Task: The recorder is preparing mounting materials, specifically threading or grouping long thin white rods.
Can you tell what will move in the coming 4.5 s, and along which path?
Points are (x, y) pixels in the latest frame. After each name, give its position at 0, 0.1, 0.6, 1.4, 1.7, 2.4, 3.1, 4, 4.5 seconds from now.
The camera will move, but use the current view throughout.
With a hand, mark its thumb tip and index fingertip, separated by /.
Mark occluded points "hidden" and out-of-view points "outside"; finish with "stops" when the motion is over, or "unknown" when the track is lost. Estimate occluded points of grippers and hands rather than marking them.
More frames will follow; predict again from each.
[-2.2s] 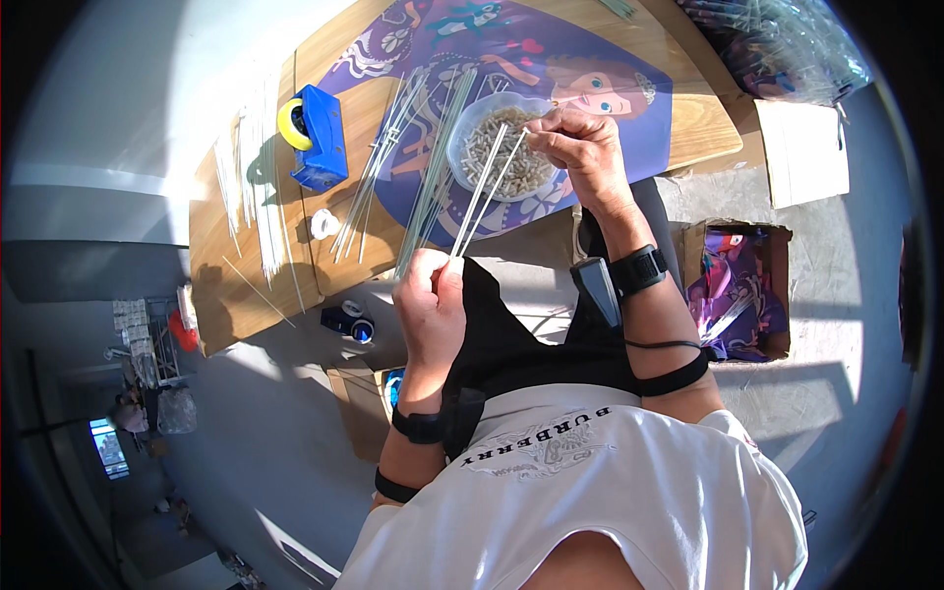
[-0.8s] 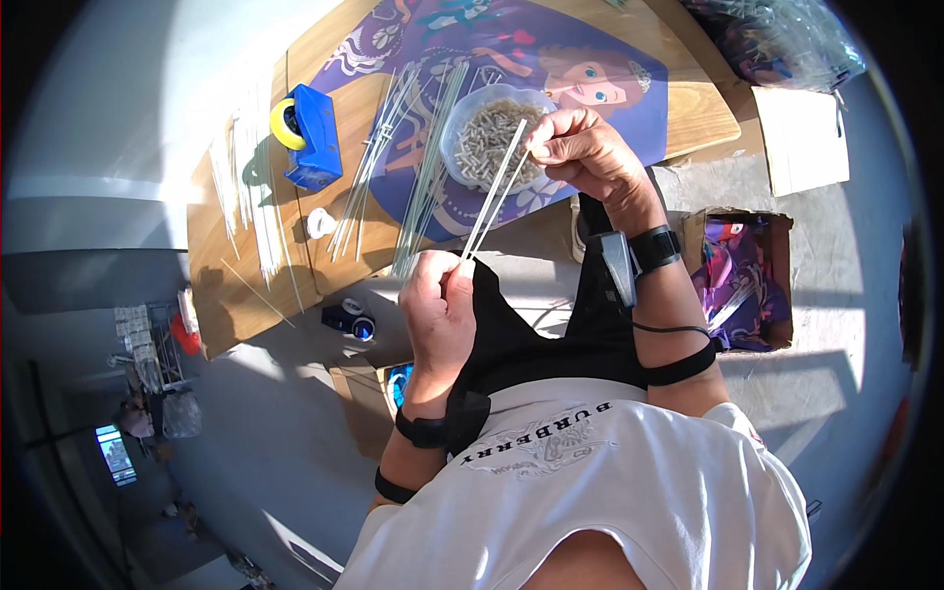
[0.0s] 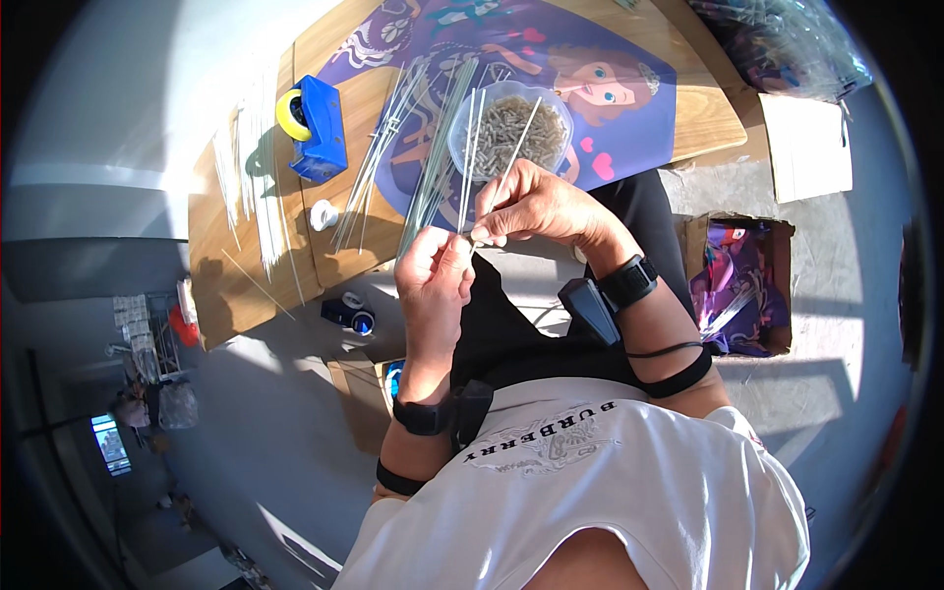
bunch of thin white rods: (465, 199) (463, 199) (471, 210) (471, 218) (456, 227) (455, 236) (456, 236) (470, 241) (461, 237)
left hand: (462, 237)/(466, 255) (457, 237)/(462, 257) (462, 239)/(465, 254) (456, 245)/(454, 256) (446, 254)/(442, 266) unknown
right hand: (479, 239)/(483, 238) (482, 248)/(485, 245) (487, 154)/(494, 163) (523, 136)/(501, 133) (519, 135)/(505, 129) (511, 138)/(505, 136) (512, 140)/(520, 140) (499, 207)/(495, 195) (489, 238)/(467, 216)

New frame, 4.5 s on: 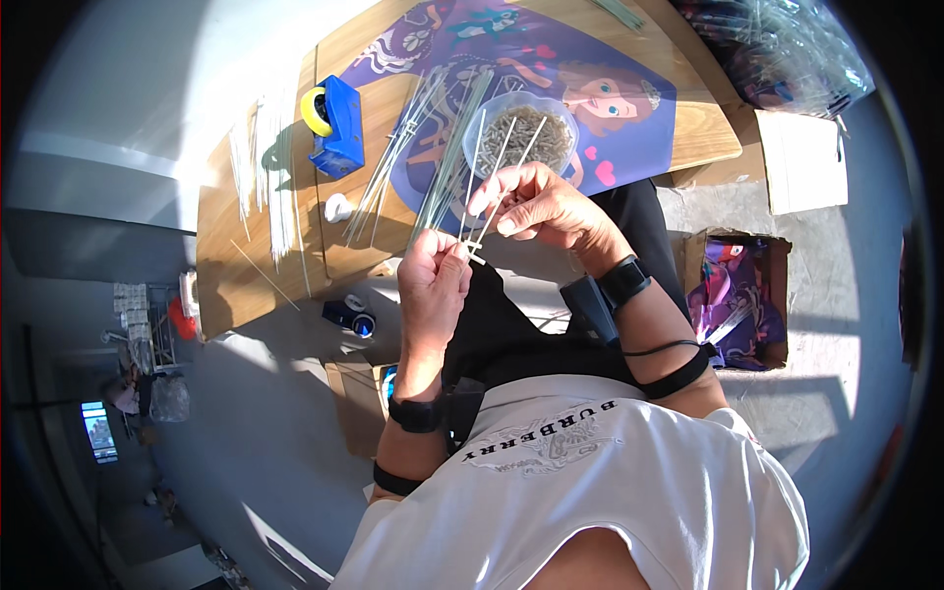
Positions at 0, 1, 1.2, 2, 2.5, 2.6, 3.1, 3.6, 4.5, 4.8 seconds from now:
bunch of thin white rods: (472, 226) (460, 216) (458, 215) (451, 213) (452, 213) (453, 213) (457, 214) (461, 215) (467, 218) (468, 218)
left hand: (461, 241)/(460, 257) (438, 229)/(477, 247) (432, 230)/(477, 240) (451, 247)/(461, 246) (455, 247)/(463, 252) (456, 247)/(464, 252) (460, 249)/(466, 256) stops
right hand: (499, 226)/(479, 206) (494, 170)/(492, 187) (495, 168)/(493, 184) (526, 152)/(516, 145) (530, 143)/(523, 138) (532, 142)/(524, 136) (538, 139)/(531, 135) (537, 141)/(535, 136) (538, 144)/(543, 138) (535, 146)/(535, 137)

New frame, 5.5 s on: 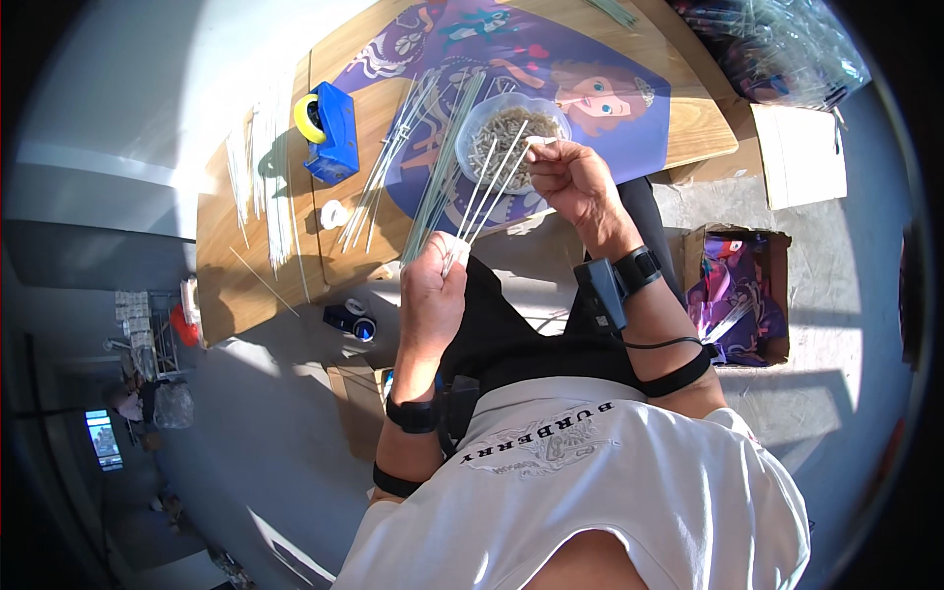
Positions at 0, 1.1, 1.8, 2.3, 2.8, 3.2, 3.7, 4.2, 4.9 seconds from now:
bunch of thin white rods: (470, 223) (467, 223) (467, 222) (483, 240) (464, 222) (473, 203) (485, 216) (389, 159) hidden
left hand: (458, 259)/(459, 254) (457, 260)/(457, 252) (460, 259)/(463, 254) (455, 259)/(455, 250) (465, 260)/(470, 261) (474, 236)/(472, 240) (460, 249)/(468, 247) (385, 183)/(382, 178) (419, 151)/(416, 148)
right hand: (536, 148)/(529, 146) (536, 147)/(531, 142) (540, 144)/(532, 141) (537, 152)/(537, 142) (542, 162)/(540, 160) (490, 240)/(475, 219) (526, 150)/(518, 167) (534, 149)/(520, 142) (526, 120)/(506, 124)

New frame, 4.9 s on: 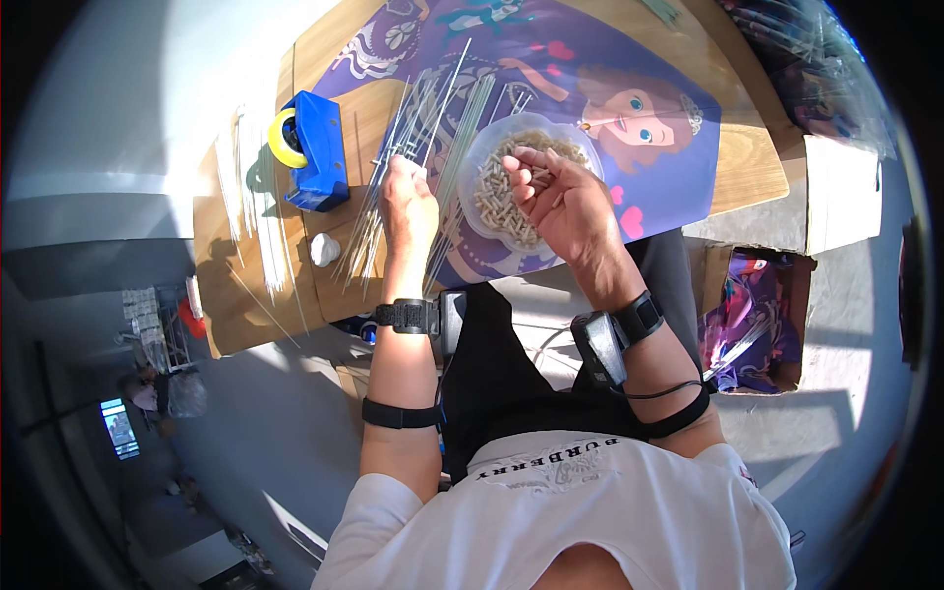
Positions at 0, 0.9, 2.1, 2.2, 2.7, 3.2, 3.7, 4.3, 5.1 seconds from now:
thin white rod: (429, 147) (476, 221) (473, 229) (476, 227) (476, 222) (479, 228) (468, 227) (472, 225) (476, 225)
left hand: (418, 177)/(415, 174) (452, 266)/(467, 228) (449, 272)/(459, 237) (451, 271)/(463, 235) (453, 267)/(465, 226) (455, 273)/(471, 230) (445, 275)/(457, 232) (448, 274)/(462, 231) (453, 272)/(467, 230)
right hand: (548, 151)/(523, 155) (532, 162)/(510, 156) (544, 148)/(533, 149) (548, 145)/(545, 155) (543, 146)/(530, 148) (541, 149)/(519, 147) (534, 153)/(516, 156) (534, 154)/(523, 157) (534, 162)/(526, 156)

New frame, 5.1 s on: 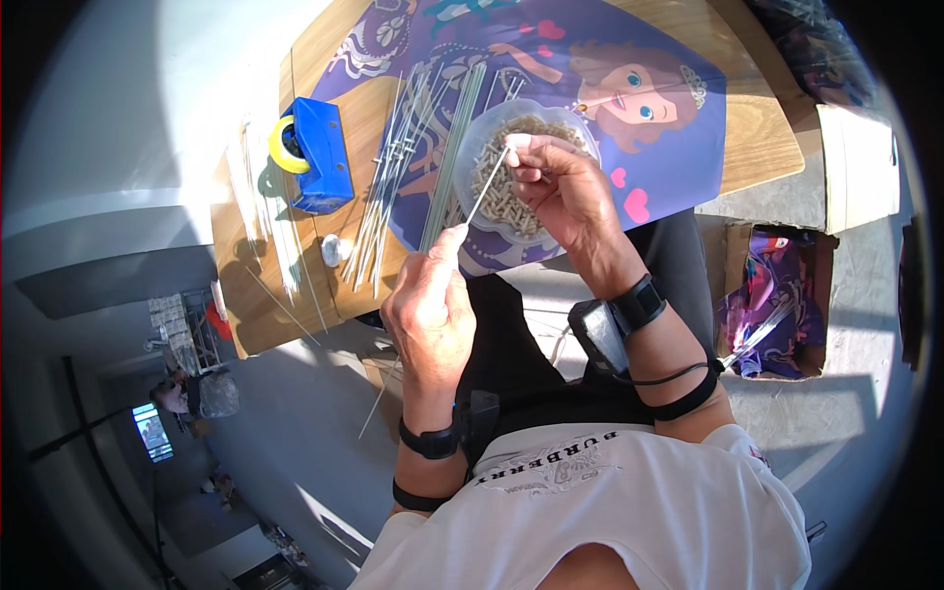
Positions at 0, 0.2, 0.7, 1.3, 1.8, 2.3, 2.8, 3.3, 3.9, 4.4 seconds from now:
thin white rod: (469, 220) (468, 219) (467, 217) (471, 236) (479, 211) (391, 158) hidden hidden hidden hidden
thin white rod: hidden hidden hidden hidden hidden hidden (444, 165) (430, 194) (453, 223) (458, 220)
left hand: (449, 268)/(457, 227) (449, 267)/(456, 226) (448, 264)/(456, 223) (453, 263)/(458, 242) (462, 239)/(462, 231) (402, 166)/(398, 164) (435, 167)/(432, 172) (418, 217)/(418, 199) (434, 255)/(440, 227) (437, 259)/(446, 227)
right hand: (525, 149)/(516, 144) (524, 152)/(511, 146) (521, 149)/(511, 146) (535, 152)/(527, 149) (517, 163)/(524, 168) (526, 141)/(513, 136) (533, 133)/(516, 139) (538, 128)/(521, 134) stops

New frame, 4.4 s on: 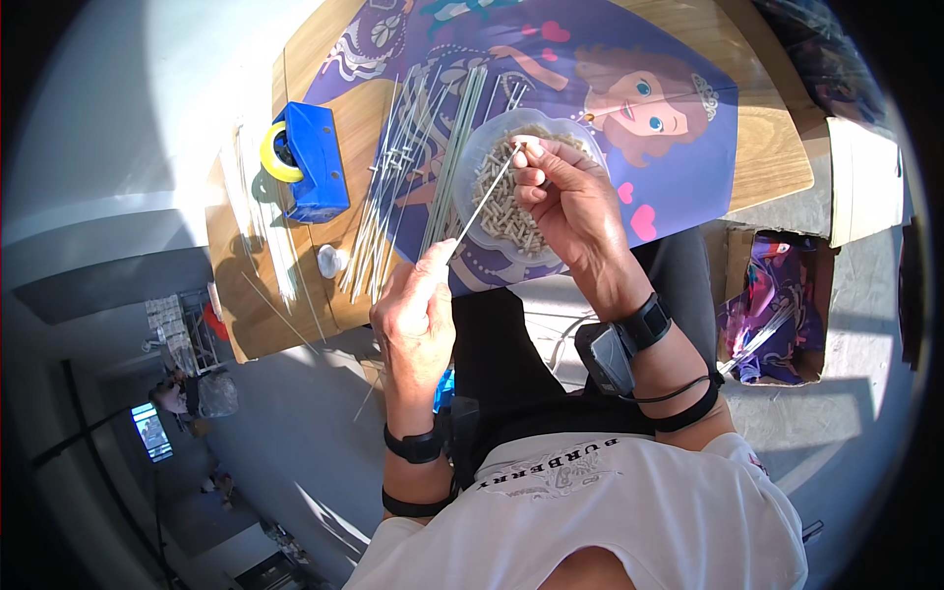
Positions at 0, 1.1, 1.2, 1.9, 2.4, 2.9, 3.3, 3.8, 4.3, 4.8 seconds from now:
thin white rod: (459, 239) (462, 240) (460, 240) (473, 254) (465, 251) (445, 211) (394, 160) hidden hidden hidden
thin white rod: hidden hidden hidden hidden hidden hidden hidden hidden (441, 171) (432, 216)
small white plastic connector: (521, 145) (527, 143) (527, 142) (544, 141) (534, 140) (451, 215) (406, 165) hidden hidden hidden
left hand: (437, 278)/(446, 246) (441, 283)/(452, 241) (441, 283)/(451, 241) (455, 279)/(462, 263) (451, 279)/(455, 263) (442, 225)/(438, 226) (409, 169)/(404, 167) (423, 177)/(421, 170) (437, 178)/(432, 182) (419, 243)/(420, 224)
right hand: (538, 142)/(518, 144) (539, 148)/(530, 144) (539, 148)/(532, 143) (526, 189)/(525, 178) (551, 142)/(544, 145) (483, 217)/(486, 225) (528, 160)/(516, 153) (536, 158)/(517, 151) (534, 151)/(517, 155) (540, 142)/(530, 146)

